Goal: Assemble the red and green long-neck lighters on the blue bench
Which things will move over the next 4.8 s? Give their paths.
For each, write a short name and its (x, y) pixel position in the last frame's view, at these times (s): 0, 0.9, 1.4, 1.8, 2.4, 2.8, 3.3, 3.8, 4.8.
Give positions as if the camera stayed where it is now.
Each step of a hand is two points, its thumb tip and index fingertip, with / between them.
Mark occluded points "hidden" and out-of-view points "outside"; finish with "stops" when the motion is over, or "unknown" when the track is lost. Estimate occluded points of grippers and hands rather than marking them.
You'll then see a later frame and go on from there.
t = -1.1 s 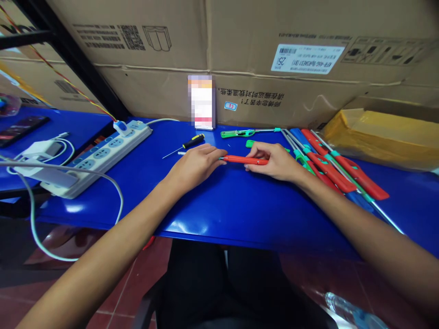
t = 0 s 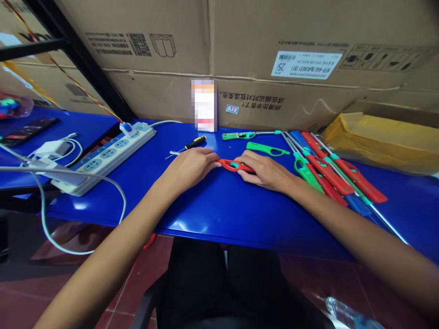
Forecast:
red lighter casing half: (241, 166) (241, 166) (249, 160) stops
left hand: (219, 164)/(216, 165) (219, 168)/(215, 171) (220, 167)/(225, 166) (219, 168)/(226, 165) (223, 168)/(223, 167) (224, 169)/(223, 166) (225, 171)/(222, 165) (226, 169)/(223, 165) (206, 166)/(212, 169)
right hand: (238, 174)/(231, 167) (240, 172)/(229, 167) (245, 168)/(241, 160) (249, 165)/(245, 160) (253, 176)/(253, 174) (251, 176)/(248, 171) (250, 175)/(249, 172) (250, 175)/(247, 171) (246, 179)/(240, 173)

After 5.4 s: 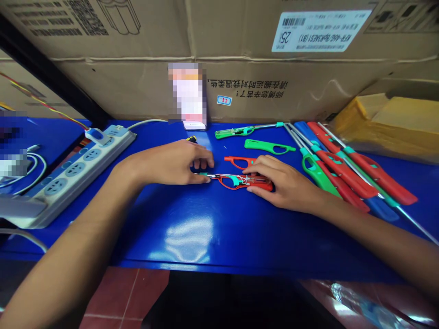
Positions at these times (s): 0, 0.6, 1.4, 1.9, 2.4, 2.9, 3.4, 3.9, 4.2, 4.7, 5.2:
left hand: (208, 179)/(214, 173) (223, 180)/(229, 182) (227, 181)/(230, 181) (235, 187)/(247, 187) (238, 186)/(250, 184) (232, 184)/(244, 185) (234, 182)/(241, 186) stops
right hand: (250, 187)/(242, 177) (249, 188)/(237, 182) (248, 188)/(244, 184) (249, 187)/(246, 186) (248, 189)/(247, 180) (254, 186)/(249, 182) (258, 177)/(255, 178) (266, 171)/(260, 175) (268, 174)/(264, 176) (267, 177)/(264, 180) (270, 179)/(264, 182)

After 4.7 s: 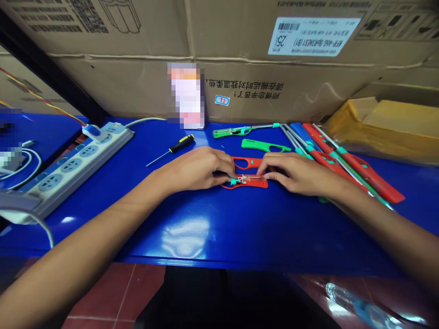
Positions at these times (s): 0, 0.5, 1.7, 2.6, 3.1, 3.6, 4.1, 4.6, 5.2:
left hand: (230, 180)/(237, 183) (232, 181)/(236, 184) (232, 179)/(238, 182) (210, 159)/(210, 164) (204, 183)/(208, 173) (204, 179)/(206, 176) (210, 178)/(211, 176) (219, 167)/(219, 162) (216, 156)/(216, 157)
right hand: (263, 175)/(260, 179) (265, 176)/(260, 180) (257, 178)/(253, 178) (247, 189)/(241, 176) (249, 183)/(245, 177) (250, 183)/(244, 173) (249, 185)/(243, 173) (257, 162)/(251, 154) (256, 163)/(254, 159)

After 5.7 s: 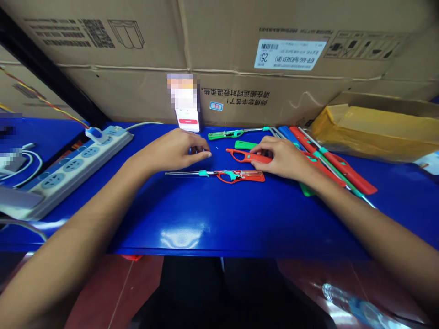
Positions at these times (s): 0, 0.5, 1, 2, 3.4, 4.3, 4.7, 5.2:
red lighter casing half: (250, 157) (241, 168) (241, 166) (240, 173) (246, 164) (241, 169) (242, 172) (240, 173)
left hand: (209, 154)/(211, 156) (220, 169)/(223, 161) (219, 169)/(219, 166) (217, 174)/(218, 174) (221, 159)/(222, 159) (217, 172)/(216, 171) (217, 174)/(217, 173) (218, 175)/(217, 175)
right hand: (251, 163)/(248, 156) (247, 174)/(239, 166) (244, 175)/(238, 165) (243, 180)/(236, 173) (248, 155)/(243, 168) (243, 176)/(236, 169) (245, 179)/(237, 172) (244, 180)/(236, 173)

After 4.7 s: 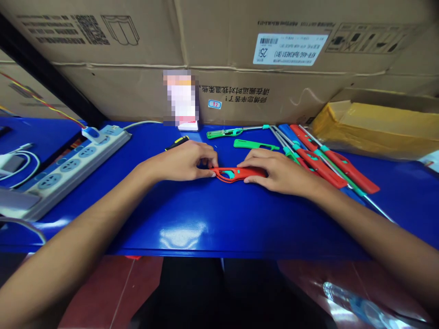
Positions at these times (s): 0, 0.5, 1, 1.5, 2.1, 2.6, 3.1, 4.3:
red long-neck lighter body: (228, 176) (228, 177) (228, 176) (228, 177) (228, 175) (229, 175) (229, 174) (230, 162)
red lighter casing half: (241, 172) (240, 173) (240, 173) (240, 173) (240, 173) (241, 173) (240, 170) (239, 160)
left hand: (216, 174)/(216, 173) (217, 175)/(216, 175) (212, 174)/(214, 176) (213, 174)/(214, 176) (209, 178)/(212, 168) (215, 173)/(218, 172) (223, 174)/(220, 173) (225, 165)/(224, 162)
right hand: (244, 179)/(236, 172) (243, 180)/(236, 173) (243, 179)/(237, 174) (244, 179)/(238, 174) (245, 179)/(239, 174) (246, 178)/(240, 174) (243, 177)/(238, 169) (249, 165)/(247, 164)

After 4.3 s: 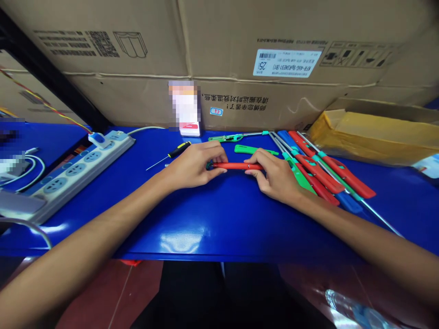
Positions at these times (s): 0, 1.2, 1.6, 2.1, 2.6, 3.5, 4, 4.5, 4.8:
red long-neck lighter body: (231, 167) (235, 179) (235, 179) (234, 180) (234, 181) (235, 174) (236, 175) stops
red lighter casing half: (240, 165) (244, 178) (244, 177) (243, 178) (243, 179) (245, 172) stops
left hand: (227, 170)/(226, 167) (227, 175)/(230, 177) (226, 174)/(229, 175) (227, 175)/(230, 177) (227, 176)/(230, 177) (210, 167)/(219, 164) (216, 168)/(217, 165) (220, 171)/(222, 169) (215, 170)/(217, 175)
right hand: (250, 170)/(248, 169) (244, 191)/(235, 181) (239, 190)/(233, 183) (236, 190)/(237, 185) (236, 191)/(238, 186) (241, 180)/(240, 182) (242, 180)/(237, 182) (241, 182)/(238, 184) (240, 184)/(237, 186)

